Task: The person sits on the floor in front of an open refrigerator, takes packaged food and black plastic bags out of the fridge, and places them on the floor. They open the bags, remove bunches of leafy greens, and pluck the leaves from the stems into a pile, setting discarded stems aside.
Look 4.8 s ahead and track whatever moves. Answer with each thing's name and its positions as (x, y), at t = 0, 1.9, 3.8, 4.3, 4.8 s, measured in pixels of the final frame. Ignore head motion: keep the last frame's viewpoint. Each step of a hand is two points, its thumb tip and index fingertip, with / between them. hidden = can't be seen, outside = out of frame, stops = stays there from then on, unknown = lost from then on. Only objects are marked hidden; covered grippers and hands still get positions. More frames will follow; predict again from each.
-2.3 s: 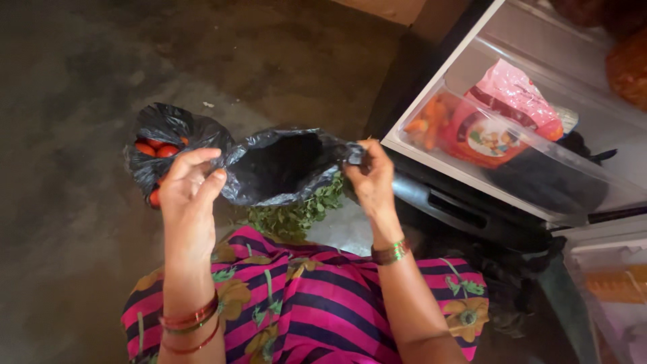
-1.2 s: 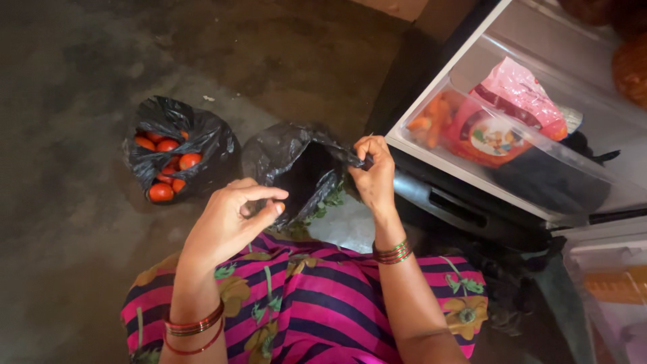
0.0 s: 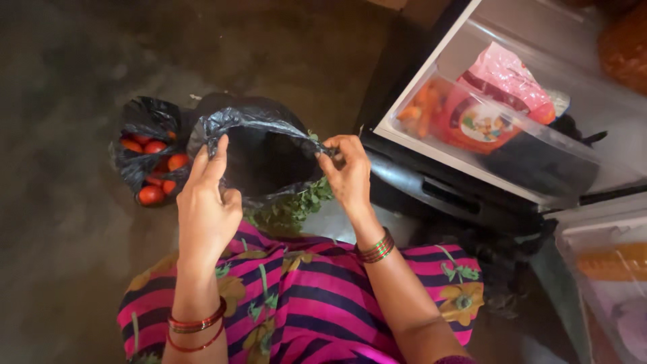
crumpled black plastic bag: (257, 152) hidden hidden hidden (317, 132)
left hand: (227, 193)/(223, 136) (375, 208)/(384, 181) unknown
right hand: (319, 154)/(327, 148) (332, 178)/(331, 173) unknown

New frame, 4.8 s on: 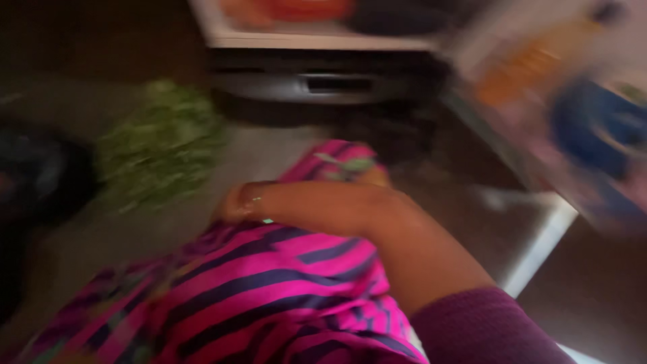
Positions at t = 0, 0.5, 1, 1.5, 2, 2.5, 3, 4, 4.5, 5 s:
crumpled black plastic bag: (35, 177) outside outside outside outside outside outside outside outside outside
right hand: (124, 255)/(120, 247) (148, 317)/(143, 315) (181, 295)/(179, 294) (169, 305)/(164, 306) (64, 276)/(32, 285) (29, 270)/(15, 273) outside (7, 227)/outside (65, 212)/(57, 209) (33, 212)/(26, 204)

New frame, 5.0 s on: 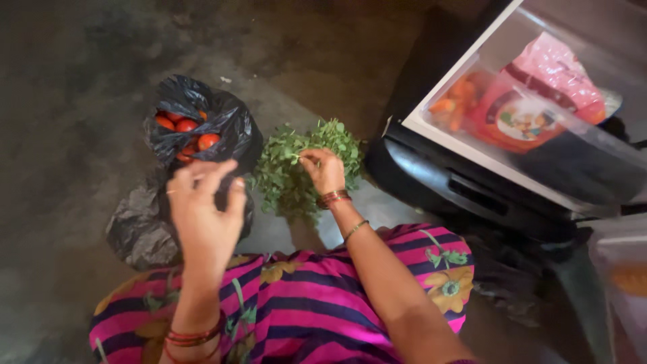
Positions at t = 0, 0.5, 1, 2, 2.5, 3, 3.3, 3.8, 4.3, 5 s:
leafy green sprig: (295, 158) (297, 176) (299, 182) (302, 176) (296, 180) (295, 181) (321, 186) hidden hidden hidden
leafy green sprig: hidden hidden hidden hidden hidden hidden hidden hidden (284, 193) (294, 183)
left hand: (238, 182)/(231, 163) (281, 177)/(278, 158) (293, 184)/(293, 172) (272, 177)/(271, 173) (288, 184)/(297, 183) (290, 185)/(294, 187) (263, 183)/(270, 183) (261, 188)/(268, 186) (260, 184)/(268, 182) (288, 179)/(291, 176)
right hand: (301, 162)/(303, 156) (308, 178)/(304, 176) (308, 185)/(306, 180) (312, 174)/(313, 171) (304, 179)/(302, 172) (305, 173)/(304, 170) (325, 187)/(322, 183) (299, 208)/(293, 205) (291, 205)/(290, 200) (298, 177)/(298, 178)

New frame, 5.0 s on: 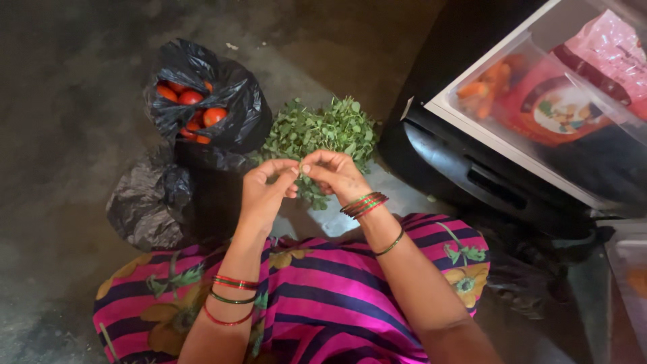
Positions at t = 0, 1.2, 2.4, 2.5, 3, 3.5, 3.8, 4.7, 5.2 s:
left hand: (295, 169)/(298, 166) (297, 175)/(303, 177) (297, 176)/(299, 181) (295, 176)/(298, 182) (269, 173)/(276, 173) (259, 172)/(267, 171) (258, 169)/(268, 167) (254, 164)/(272, 161) (256, 165)/(272, 161)
right hand: (306, 167)/(305, 168) (305, 168)/(302, 167) (303, 167)/(296, 167) (306, 164)/(299, 166) (306, 206)/(300, 203) (303, 202)/(304, 206) (300, 193)/(302, 193) (334, 178)/(335, 178) (336, 189)/(337, 186)

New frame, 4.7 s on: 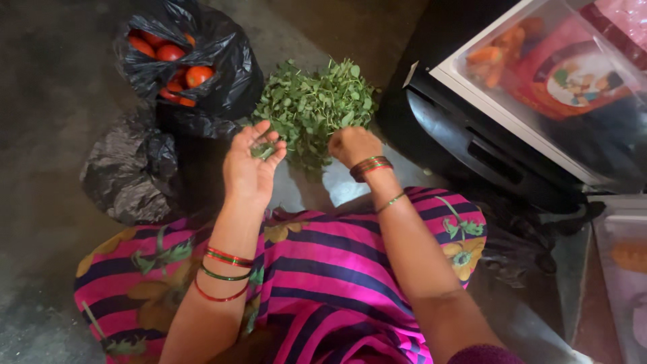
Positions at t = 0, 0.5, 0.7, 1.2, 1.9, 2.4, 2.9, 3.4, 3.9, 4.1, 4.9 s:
leafy green sprig: hidden hidden (318, 155) (292, 138) (291, 140) (298, 130) (289, 134) (293, 137) (302, 147) (303, 146) hidden
left hand: (245, 130)/(265, 127) (247, 131)/(265, 127) (250, 133)/(264, 130) (282, 144)/(287, 135) (295, 147)/(298, 149) (281, 143)/(288, 141) (296, 143)/(299, 144) (275, 142)/(286, 140) (296, 145)/(300, 144) (300, 148)/(302, 149) (201, 146)/(203, 141)
right hand: (332, 147)/(333, 146) (333, 157)/(335, 154) (325, 151)/(326, 149) (308, 140)/(309, 138) (304, 138)/(305, 137) (314, 131)/(317, 133) (303, 138)/(305, 138) (309, 137)/(312, 138) (306, 146)/(309, 143) (306, 146)/(309, 143) (317, 192)/(321, 186)

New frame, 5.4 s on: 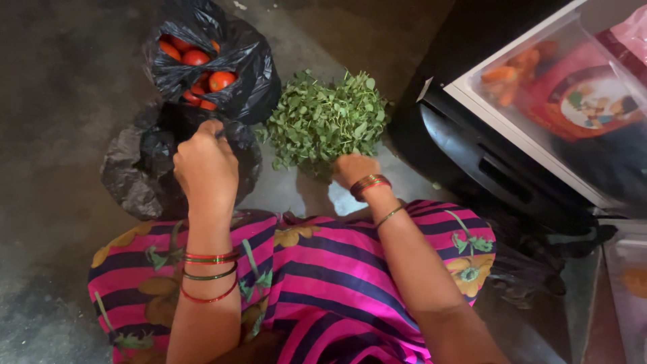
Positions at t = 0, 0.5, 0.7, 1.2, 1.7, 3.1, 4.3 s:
leafy green sprig: hidden (329, 158) (325, 153) (307, 142) (297, 141) (297, 139) (314, 149)
left hand: (220, 139)/(218, 125) (279, 139)/(279, 130) (289, 142)/(291, 136) (298, 151)/(299, 132) (297, 138)/(296, 135) (307, 145)/(311, 144) (306, 152)/(318, 161)
right hand: (337, 171)/(343, 171) (328, 159)/(335, 156) (330, 148)/(332, 146) (324, 140)/(323, 145) (322, 138)/(320, 129) (322, 142)/(320, 137) (325, 141)/(325, 137)

